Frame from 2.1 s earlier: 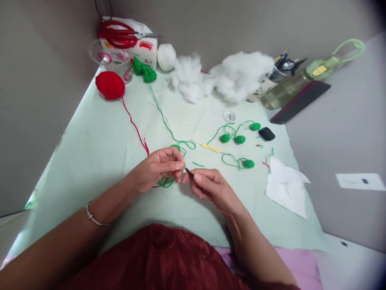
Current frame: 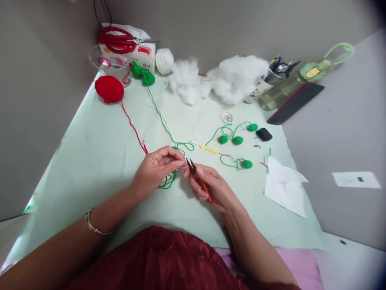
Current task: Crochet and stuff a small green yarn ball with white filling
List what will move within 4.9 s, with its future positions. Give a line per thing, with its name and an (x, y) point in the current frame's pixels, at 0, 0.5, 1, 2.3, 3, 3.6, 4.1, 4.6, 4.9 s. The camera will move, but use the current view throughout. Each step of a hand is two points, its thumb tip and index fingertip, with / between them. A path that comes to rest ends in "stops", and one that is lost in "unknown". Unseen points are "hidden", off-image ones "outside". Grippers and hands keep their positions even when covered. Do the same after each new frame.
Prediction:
orange thread snips: (198, 178) (197, 176) (197, 177) (195, 175) (198, 183) (200, 180) (204, 182) (203, 179) (205, 168)
left hand: (187, 161)/(181, 161) (187, 164)/(182, 164) (185, 164)/(182, 165) (186, 164)/(183, 166) (186, 168)/(185, 172) (187, 167)/(183, 169) (187, 165)/(178, 160) (183, 160)/(178, 157) (188, 169)/(186, 169)
right hand: (194, 166)/(184, 178) (195, 166)/(184, 179) (195, 166)/(186, 182) (193, 169)/(183, 179) (193, 170)/(185, 187) (196, 167)/(186, 186) (201, 165)/(187, 182) (200, 163)/(187, 176) (190, 173)/(193, 168)

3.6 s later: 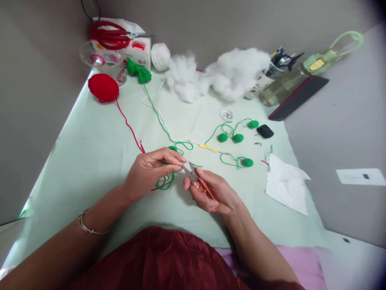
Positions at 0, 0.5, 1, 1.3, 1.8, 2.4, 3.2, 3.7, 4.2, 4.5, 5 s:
orange thread snips: (198, 181) (202, 183) (201, 180) (204, 169) (201, 171) (203, 164) (190, 175) (192, 177) (193, 180) (195, 183) (199, 187)
small metal ring: (183, 167) (182, 164) (179, 161) (185, 170) (188, 172) (184, 165) (183, 163) (182, 164) (183, 165) (183, 166) (184, 170)
left hand: (184, 167)/(180, 170) (184, 165)/(175, 160) (181, 160)/(175, 158) (185, 170)/(184, 170) (189, 174)/(186, 171) (183, 164)/(179, 166) (182, 165)/(178, 166) (183, 164)/(178, 166) (183, 165)/(179, 166) (184, 165)/(180, 168) (185, 171)/(181, 173)
right hand: (194, 167)/(184, 187) (199, 166)/(185, 183) (198, 163)/(184, 177) (188, 174)/(191, 168) (187, 174)/(190, 178) (202, 165)/(192, 166) (188, 172)/(182, 184) (189, 170)/(180, 185) (190, 171)/(181, 187) (191, 170)/(183, 188) (193, 172)/(188, 193)

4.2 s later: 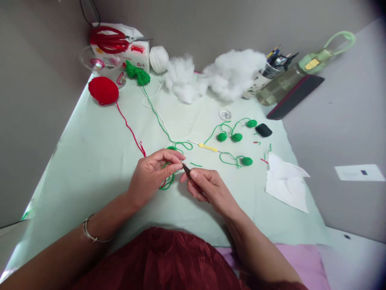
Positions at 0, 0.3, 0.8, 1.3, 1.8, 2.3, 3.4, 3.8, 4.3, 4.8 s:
orange thread snips: (193, 179) (194, 182) (198, 186) (202, 181) (204, 170) (202, 172) (197, 182) (197, 183) (198, 185) (199, 188)
small metal ring: (183, 164) (183, 165) (184, 169) (186, 167) (187, 168) (187, 172) (183, 164) (185, 166) stops
left hand: (183, 164)/(178, 166) (184, 165)/(180, 167) (185, 170)/(181, 173) (185, 169)/(182, 170) (185, 169)/(182, 170) (185, 173)/(186, 177) (182, 164)/(179, 166) (183, 168)/(181, 170) (183, 170)/(182, 172) (182, 171)/(184, 173)
right hand: (190, 170)/(182, 187) (191, 170)/(183, 187) (193, 171)/(188, 192) (200, 164)/(187, 185) (190, 177)/(193, 177) (187, 174)/(189, 177) (191, 173)/(187, 186) (191, 172)/(187, 186) (192, 172)/(187, 188) (193, 174)/(189, 190)

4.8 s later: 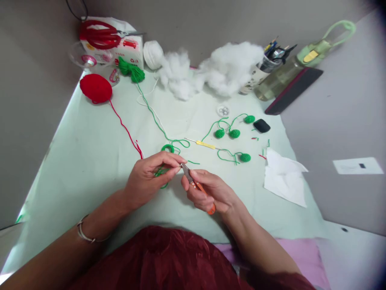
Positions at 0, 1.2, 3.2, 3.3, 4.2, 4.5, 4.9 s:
orange thread snips: (197, 186) (206, 169) (211, 192) stops
yellow crochet hook: (206, 144) (206, 144) hidden (200, 141) (237, 161) (213, 176) (213, 177)
small metal ring: (181, 167) (184, 167) hidden hidden (187, 153) (191, 157) (189, 158)
left hand: (179, 169)/(179, 172) (182, 168)/(180, 171) (174, 159)/(168, 163) (172, 156)/(167, 161) (184, 150)/(179, 160) (190, 157)/(184, 166) (189, 158)/(184, 168)
right hand: (189, 172)/(186, 188) (189, 171)/(188, 166) unknown

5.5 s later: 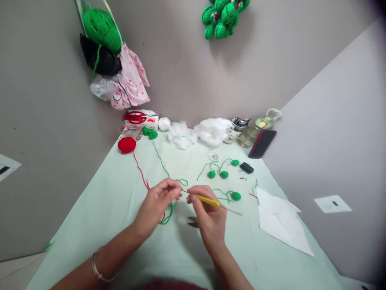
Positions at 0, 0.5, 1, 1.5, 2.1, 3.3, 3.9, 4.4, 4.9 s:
yellow crochet hook: (208, 201) (179, 197) (200, 189) (199, 190) (199, 191) (217, 192) (214, 222) (223, 217) (221, 199)
small metal ring: (182, 189) hidden hidden hidden hidden (188, 189) (194, 194) (199, 198) (195, 195)
long green yarn strand: (167, 215) (167, 215) (167, 215) (167, 215) (167, 215) (182, 185) (188, 187) (191, 186) (187, 187)
left hand: (180, 186)/(179, 191) (170, 170)/(175, 177) (174, 183)/(175, 186) (178, 186)/(176, 192) (177, 179)/(177, 183) (188, 184)/(188, 177) (198, 196)/(195, 180) (197, 194)/(193, 178) (195, 190)/(190, 174)
right hand: (193, 194)/(189, 193) (169, 203)/(167, 206) (186, 192)/(187, 199) (189, 193)/(186, 194) (185, 195)/(187, 200) (200, 194)/(199, 193) (202, 200)/(198, 193) (204, 199)/(201, 195) (206, 193)/(201, 193)

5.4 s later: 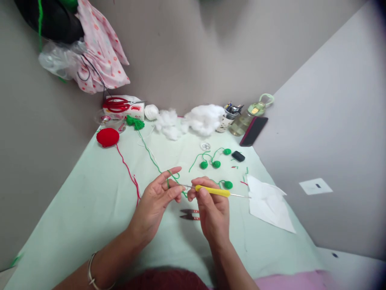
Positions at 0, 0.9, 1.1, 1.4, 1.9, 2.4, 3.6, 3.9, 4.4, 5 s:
yellow crochet hook: (213, 191) (224, 193) (217, 186) (213, 209) (206, 217) (218, 190) (227, 191) (215, 213) (219, 194) (224, 191)
small metal ring: (185, 188) (184, 191) (185, 194) (187, 193) (186, 194) (185, 194) stops
long green yarn strand: (177, 181) (178, 182) (178, 183) (182, 184) (181, 181) (181, 185) (178, 185) (183, 187) (182, 187) (179, 186)
left hand: (185, 183)/(180, 168) (184, 185)/(184, 173) (185, 188)/(184, 173) (186, 188)/(189, 176) (187, 192)/(185, 171) (186, 190)/(190, 180) (183, 190)/(184, 176) (185, 191)/(188, 178) (185, 194)/(190, 182) (184, 191)/(185, 178)
right hand: (200, 187)/(193, 183) (208, 188)/(199, 187) (204, 186)/(196, 187) (197, 196)/(189, 190) (192, 196)/(185, 190) (201, 187)/(195, 186) (207, 192)/(196, 193) (196, 199)/(187, 193) (201, 191)/(193, 191) (207, 191)/(197, 191)

